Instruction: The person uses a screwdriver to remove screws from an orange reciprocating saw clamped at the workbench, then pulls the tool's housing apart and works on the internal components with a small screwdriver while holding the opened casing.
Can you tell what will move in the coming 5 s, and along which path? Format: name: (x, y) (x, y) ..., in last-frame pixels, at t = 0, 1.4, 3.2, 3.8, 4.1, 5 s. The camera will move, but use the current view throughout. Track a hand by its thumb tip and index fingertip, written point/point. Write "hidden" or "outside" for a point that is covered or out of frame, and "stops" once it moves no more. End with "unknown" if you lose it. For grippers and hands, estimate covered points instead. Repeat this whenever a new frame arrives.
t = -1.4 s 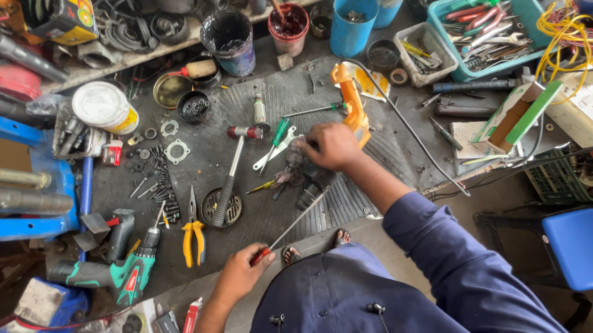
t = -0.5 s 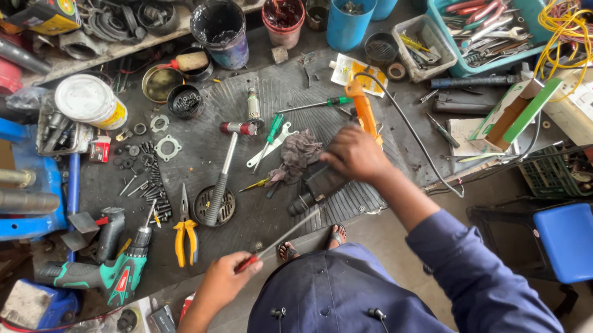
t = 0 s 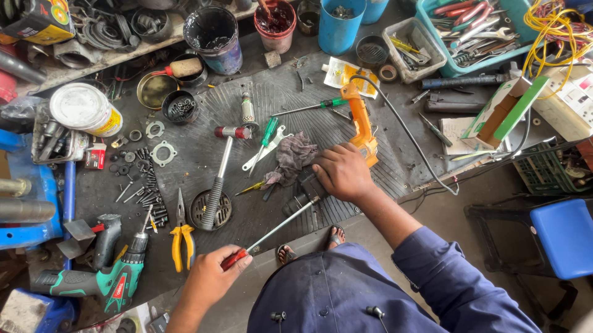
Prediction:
orange and black corded power tool: (350, 162) (353, 160) (360, 169) (356, 178) (333, 177) (334, 162)
long red-handled screwdriver: (259, 240) (276, 240) (365, 277) (392, 298) (377, 286) (392, 270)
left hand: (250, 260)/(241, 254) (293, 224)/(296, 241) (377, 293)/(372, 297) (358, 269)/(396, 247) (346, 251)/(369, 234) (356, 231)/(386, 220)
right hand: (315, 169)/(318, 166) (300, 199)/(304, 190) (378, 330)/(372, 327) outside/(388, 330) (375, 315)/(387, 308) (401, 294)/(391, 288)

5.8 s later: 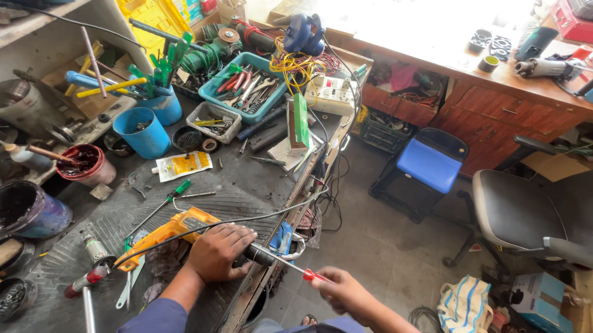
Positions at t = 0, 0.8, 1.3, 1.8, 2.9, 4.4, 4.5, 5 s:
long red-handled screwdriver: (298, 268) (295, 271) (294, 272) (298, 262) (291, 264) stops
left hand: (251, 264)/(253, 234) (243, 253)/(247, 238) (243, 252)/(246, 236) (243, 251)/(246, 235) (239, 253)/(241, 232) (245, 251)/(242, 229) (242, 245)/(241, 229) (236, 242)/(239, 228)
right hand: (313, 289)/(316, 285) (307, 288)/(315, 277) (310, 285)/(310, 286) (312, 278)/(312, 261) (303, 278)/(304, 265) (302, 275)/(306, 262) (301, 273)/(304, 261) (301, 275)/(303, 274)

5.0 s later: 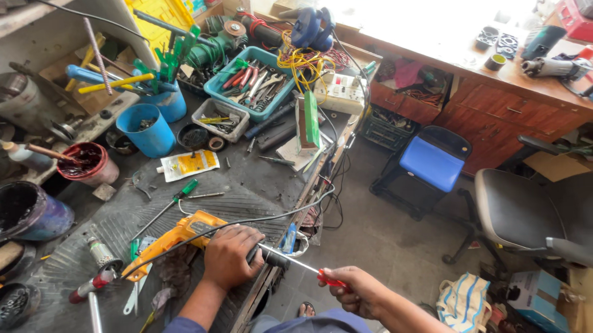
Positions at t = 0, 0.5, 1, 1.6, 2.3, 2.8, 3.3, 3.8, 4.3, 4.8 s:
right hand: (324, 283)/(325, 282) (325, 282)/(329, 270) (326, 285)/(329, 282) (325, 279)/(324, 285) (326, 279)/(327, 278) (331, 283)/(338, 272) (330, 288)/(330, 288) (325, 279)/(326, 274) (327, 284)/(334, 272) (328, 280)/(327, 286)

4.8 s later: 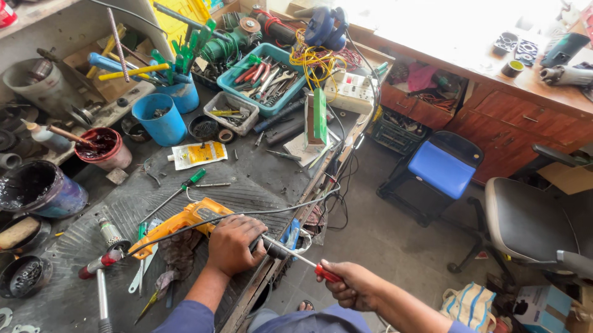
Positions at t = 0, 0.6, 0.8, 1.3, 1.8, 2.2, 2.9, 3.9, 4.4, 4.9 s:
orange and black corded power tool: (211, 217) (213, 217) (214, 216) (214, 214) (210, 214) (211, 215) (206, 213) (211, 207) (202, 204) (208, 204)
left hand: (260, 241)/(263, 229) (262, 242)/(265, 229) (263, 242)/(266, 229) (263, 239)/(266, 225) (260, 240)/(262, 225) (260, 241)/(262, 225) (247, 258)/(261, 217) (251, 248)/(262, 212) (246, 243)/(256, 206) (251, 242)/(260, 206)
right hand: (323, 272)/(322, 277) (321, 271)/(321, 272) (324, 263)/(317, 281) (323, 271)/(327, 262) (323, 258)/(319, 274) (321, 273)/(326, 265) (318, 263)/(321, 251) (322, 258)/(327, 250) (319, 241)/(317, 250) (318, 248)/(321, 244)

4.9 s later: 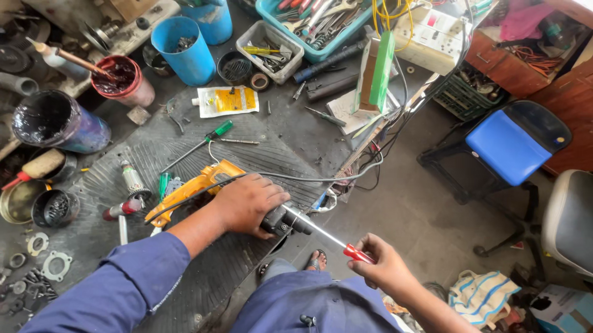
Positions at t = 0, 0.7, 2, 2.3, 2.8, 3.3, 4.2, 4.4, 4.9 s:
orange and black corded power tool: (228, 182) (224, 179) (196, 200) (196, 200) (217, 184) (240, 167) (244, 208) (250, 204) (192, 251)
long red-handled screwdriver: (336, 240) (341, 236) (379, 212) (302, 135) (300, 118) stops
left hand: (272, 237)/(287, 197) (270, 231)/(284, 192) (224, 283)/(223, 263) (199, 291)/(198, 274) (234, 185)/(244, 175) (263, 193)/(279, 165) (231, 282)/(153, 252) (240, 255)/(222, 233) (230, 277)/(241, 270)
right hand: (348, 259)/(352, 252) (347, 245)/(351, 238) (354, 245)/(343, 244) (275, 183)/(270, 162) (292, 187)/(285, 175) (338, 196)/(323, 195) (299, 186)/(278, 180) (282, 190)/(272, 174) (201, 264)/(153, 230)

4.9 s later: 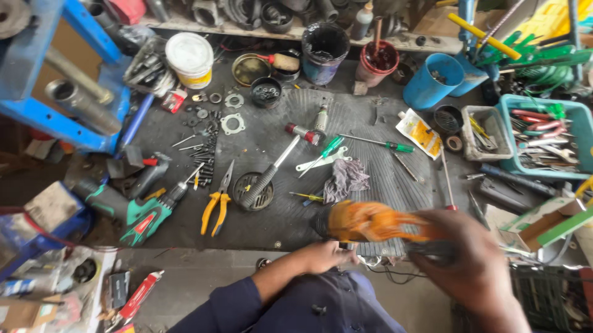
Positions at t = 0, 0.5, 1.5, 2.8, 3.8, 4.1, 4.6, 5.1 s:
orange and black corded power tool: (363, 224) (317, 239) (343, 241) (387, 233) (366, 228) (364, 234) (362, 228) (365, 229)
left hand: (358, 262)/(359, 263) (302, 283)/(296, 231) (343, 265)/(328, 241) (374, 257)/(381, 255) (355, 231)/(355, 219) (356, 232)/(353, 222) (349, 239)/(345, 218) (351, 248)/(360, 238)
right hand: (415, 252)/(433, 211) (351, 269)/(348, 232) (328, 292)/(355, 236) (362, 255)/(378, 210) (326, 241)/(350, 207) (318, 241)/(333, 212) (320, 244)/(346, 205) (329, 236)/(350, 201)

